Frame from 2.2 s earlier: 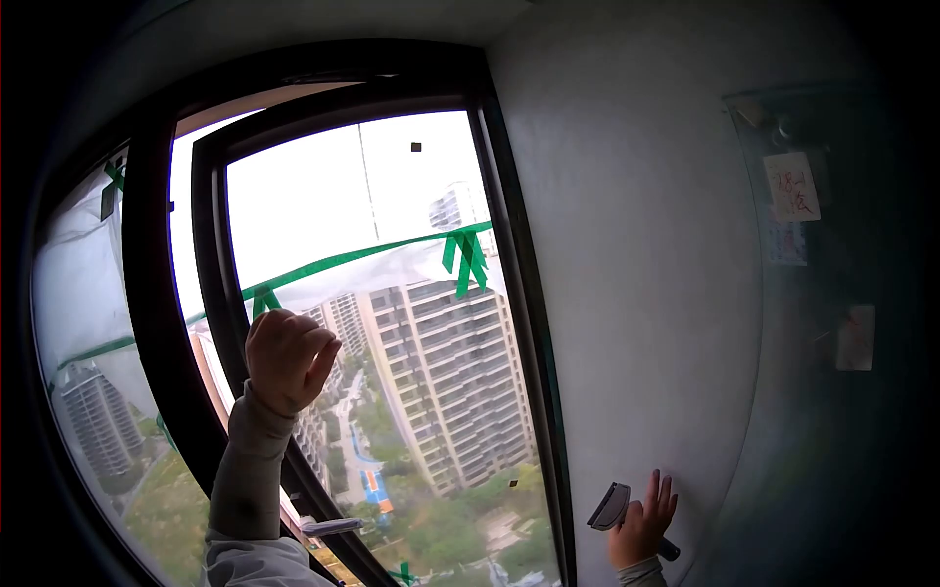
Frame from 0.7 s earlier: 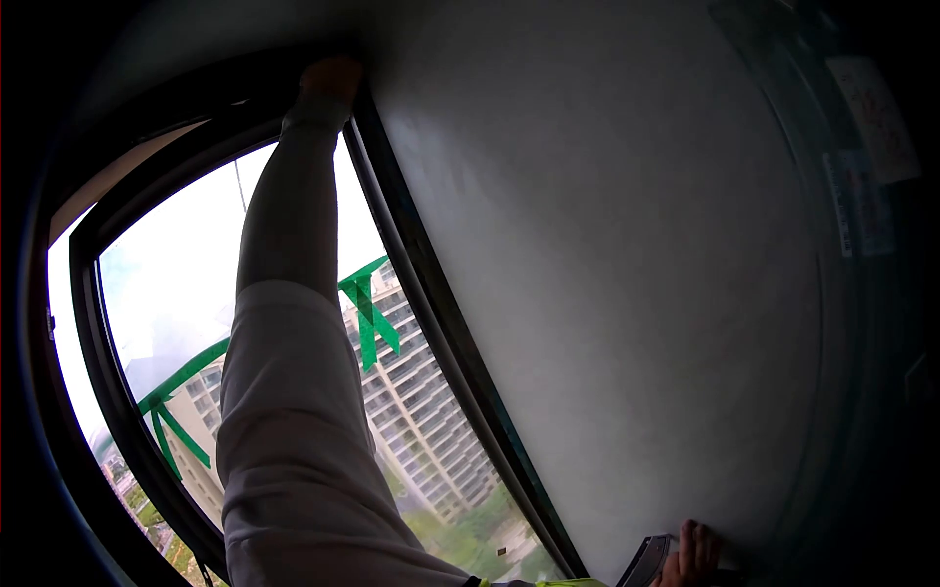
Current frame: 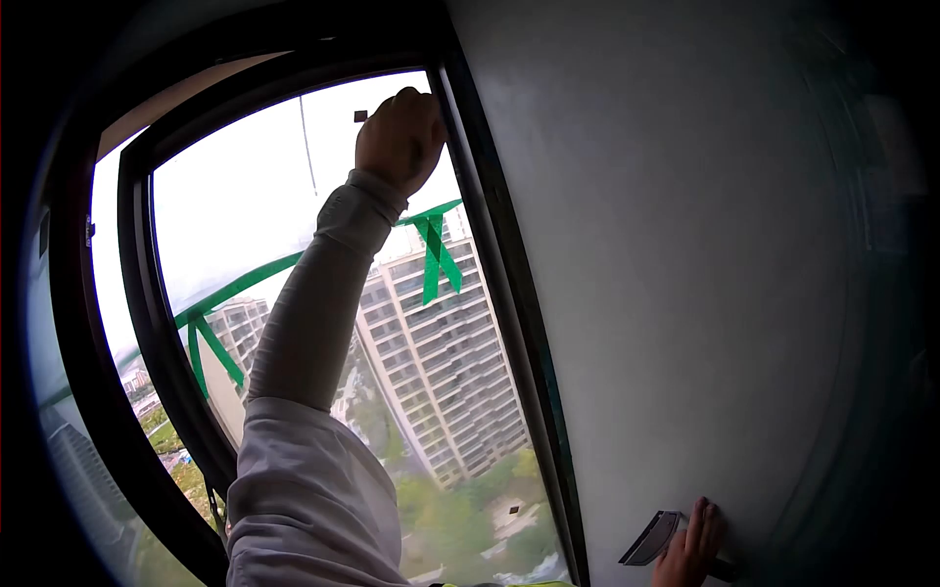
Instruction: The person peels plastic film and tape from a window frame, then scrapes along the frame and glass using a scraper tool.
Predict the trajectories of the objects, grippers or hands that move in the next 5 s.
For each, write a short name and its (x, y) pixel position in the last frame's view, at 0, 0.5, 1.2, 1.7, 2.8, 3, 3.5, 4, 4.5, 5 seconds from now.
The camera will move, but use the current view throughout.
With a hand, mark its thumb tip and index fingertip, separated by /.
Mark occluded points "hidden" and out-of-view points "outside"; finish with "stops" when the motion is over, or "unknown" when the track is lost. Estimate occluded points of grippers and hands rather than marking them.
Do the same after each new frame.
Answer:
grey-handled metal scraper: (668, 546) (592, 583) outside outside (415, 65) (420, 67) (431, 76) (419, 61) (411, 55) (416, 61)
left hand: (433, 121)/(427, 121) outside (319, 563)/(319, 558) (334, 575)/(339, 566) (346, 585)/(350, 579) outside/(345, 584) (345, 565)/(332, 579) (343, 564)/(334, 580) stops
right hand: (675, 540)/(682, 530) outside/(602, 578) outside outside (418, 96)/(440, 66) (422, 96)/(445, 69) (436, 108)/(453, 79) (425, 93)/(442, 65) (412, 83)/(430, 56) (419, 86)/(434, 55)

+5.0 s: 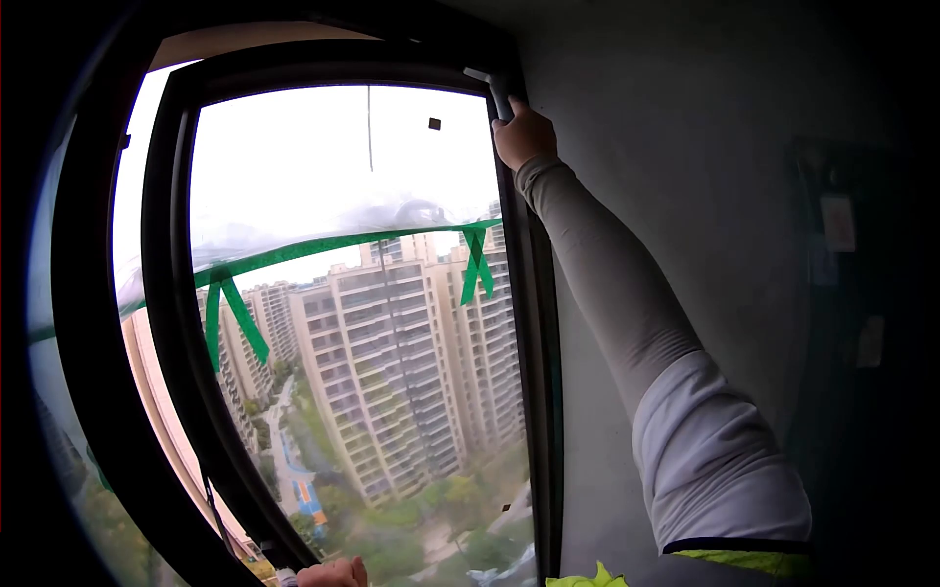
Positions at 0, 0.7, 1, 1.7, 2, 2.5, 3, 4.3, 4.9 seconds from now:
right hand: (499, 117)/(513, 93) (504, 118)/(521, 99) (515, 132)/(526, 108) (510, 127)/(522, 103) (510, 128)/(524, 105) (493, 120)/(511, 98) (501, 118)/(513, 97) (513, 139)/(526, 114) (514, 131)/(526, 104)

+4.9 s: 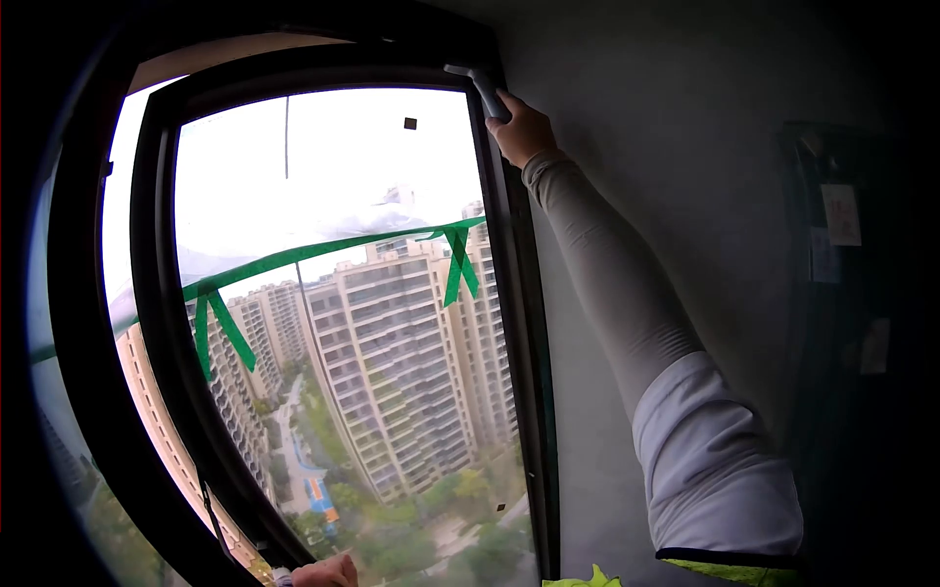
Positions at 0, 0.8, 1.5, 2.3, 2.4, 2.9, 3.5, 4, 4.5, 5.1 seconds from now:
grey-handled metal scraper: (486, 92) (485, 103) (485, 98) (491, 123) (493, 119) (493, 116) (484, 127) (489, 183) (489, 171) (483, 156)
right hand: (491, 126)/(503, 97) (486, 134)/(502, 109) (491, 124)/(503, 97) (498, 157)/(509, 126) (500, 152)/(510, 121) (502, 151)/(511, 118) (491, 170)/(502, 136) (497, 231)/(510, 196) (502, 210)/(513, 180) (494, 196)/(501, 168)

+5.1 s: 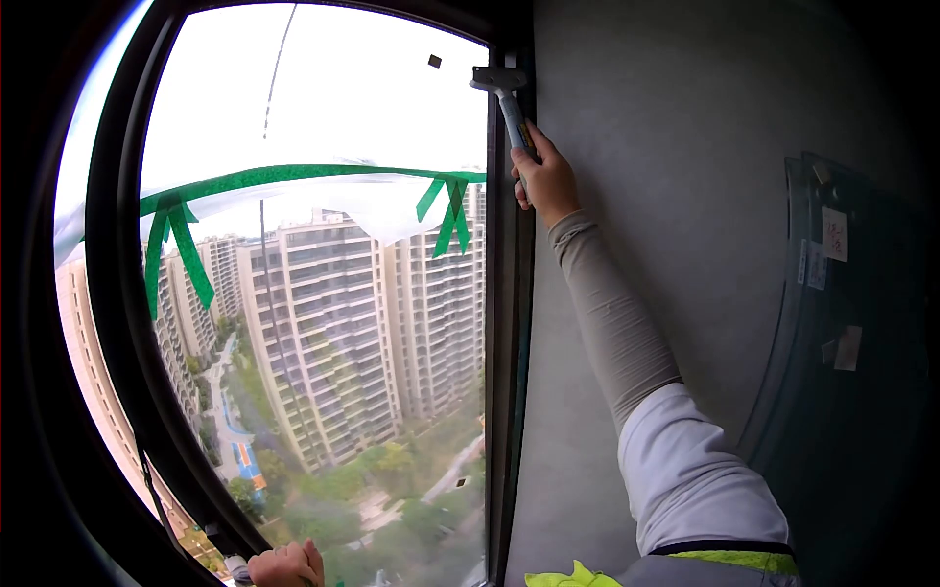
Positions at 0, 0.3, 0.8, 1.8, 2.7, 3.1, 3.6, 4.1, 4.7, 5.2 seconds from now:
grey-handled metal scraper: (510, 110) (509, 82) (511, 342) outside (591, 551) (603, 514) (602, 498) stops
black and blue protective tape strip: (529, 301) (529, 301) (529, 301) (529, 301) (529, 301) (529, 301) (529, 301) (524, 319) (525, 317) (510, 204)
left hand: (307, 547)/(303, 567) (305, 545)/(305, 564) (305, 542)/(301, 565) (290, 547)/(293, 540) (376, 381)/(374, 375) (512, 47)/(500, 49) (518, 45)/(511, 42) (522, 45)/(515, 43) (521, 60)/(525, 58) (545, 195)/(543, 189)
right hand: (514, 151)/(522, 127) (514, 115)/(521, 95) (493, 399)/(505, 392) outside (593, 563)/(603, 557) (597, 518)/(609, 507) (604, 496)/(616, 493) (604, 498)/(616, 496) (602, 499)/(614, 495) (599, 510)/(609, 505)

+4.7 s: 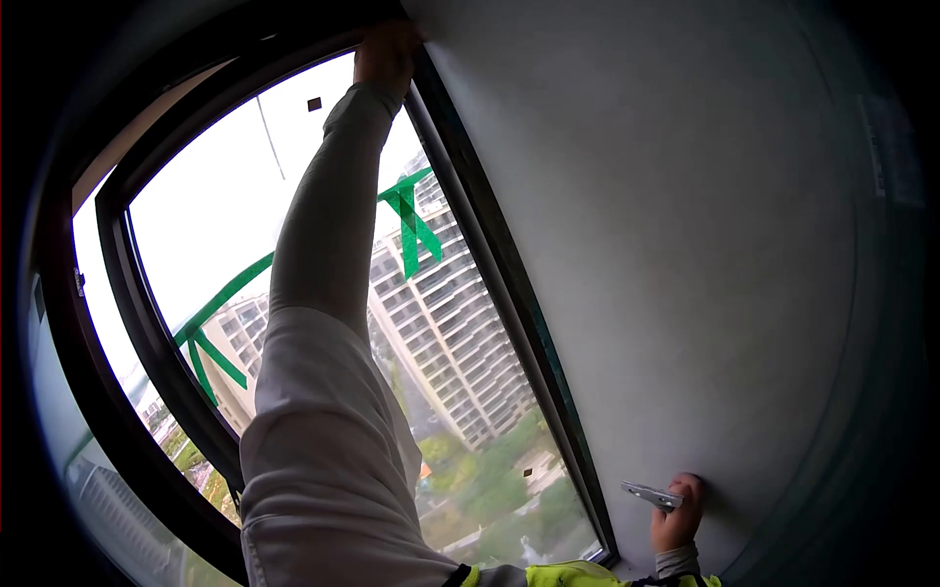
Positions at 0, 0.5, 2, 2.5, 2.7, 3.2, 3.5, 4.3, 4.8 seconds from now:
grey-handled metal scraper: (658, 499) (661, 496) (632, 478) outside outside outside (612, 520) outside outside
black and blue protective tape strip: (535, 301) (477, 182) (601, 385) (634, 480) (646, 510) outside (633, 577) outside outside
left hand: (406, 35)/(411, 28) (449, 181)/(444, 177) (536, 572)/(532, 563) (568, 455)/(594, 434) (587, 489)/(611, 476) outside outside (591, 548)/(605, 529) outside
right hand: (660, 495)/(672, 493) (658, 506)/(667, 502) (593, 503)/(603, 493) outside outside outside (603, 548)/(617, 537) outside outside

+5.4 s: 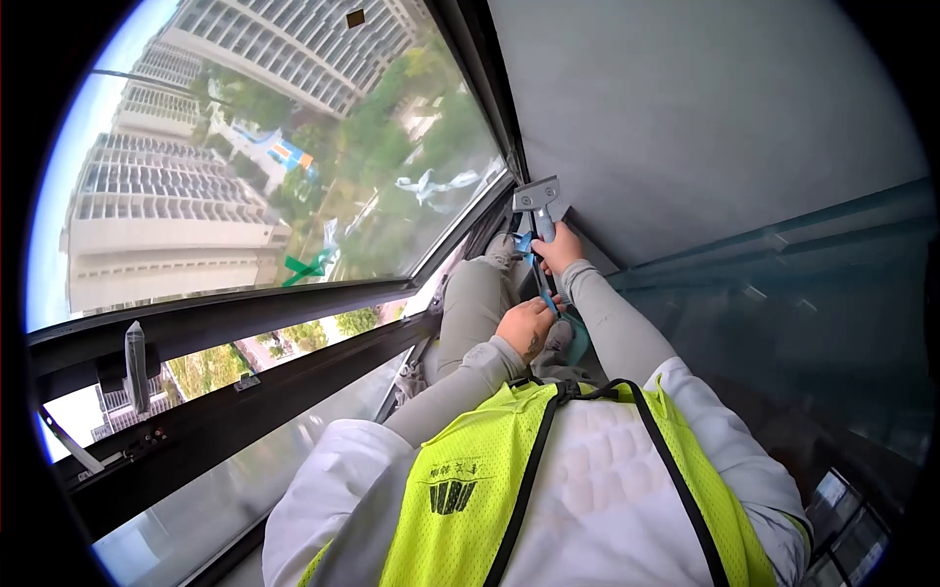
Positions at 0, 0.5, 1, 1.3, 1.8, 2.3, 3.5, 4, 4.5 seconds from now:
grey-handled metal scraper: (542, 214) (580, 249) (580, 279) (596, 311) (620, 302) (538, 276) (367, 401) (376, 287) hidden
black and blue protective tape strip: (538, 271) (551, 277) (552, 295) (569, 314) (584, 292) (479, 285) (302, 547) outside hidden
left hand: (547, 324)/(562, 308) (478, 289)/(492, 273) (530, 214)/(542, 197) (535, 274)/(549, 268) (565, 294)/(573, 295) (441, 286)/(441, 277) (310, 549)/(301, 552) unknown
right hand: (536, 243)/(547, 236) (570, 274)/(577, 270) (569, 303)/(576, 300) (585, 340)/(590, 336) (601, 320)/(617, 311) (514, 293)/(518, 278) (392, 428)/(373, 423) (378, 330)/(386, 319) unknown

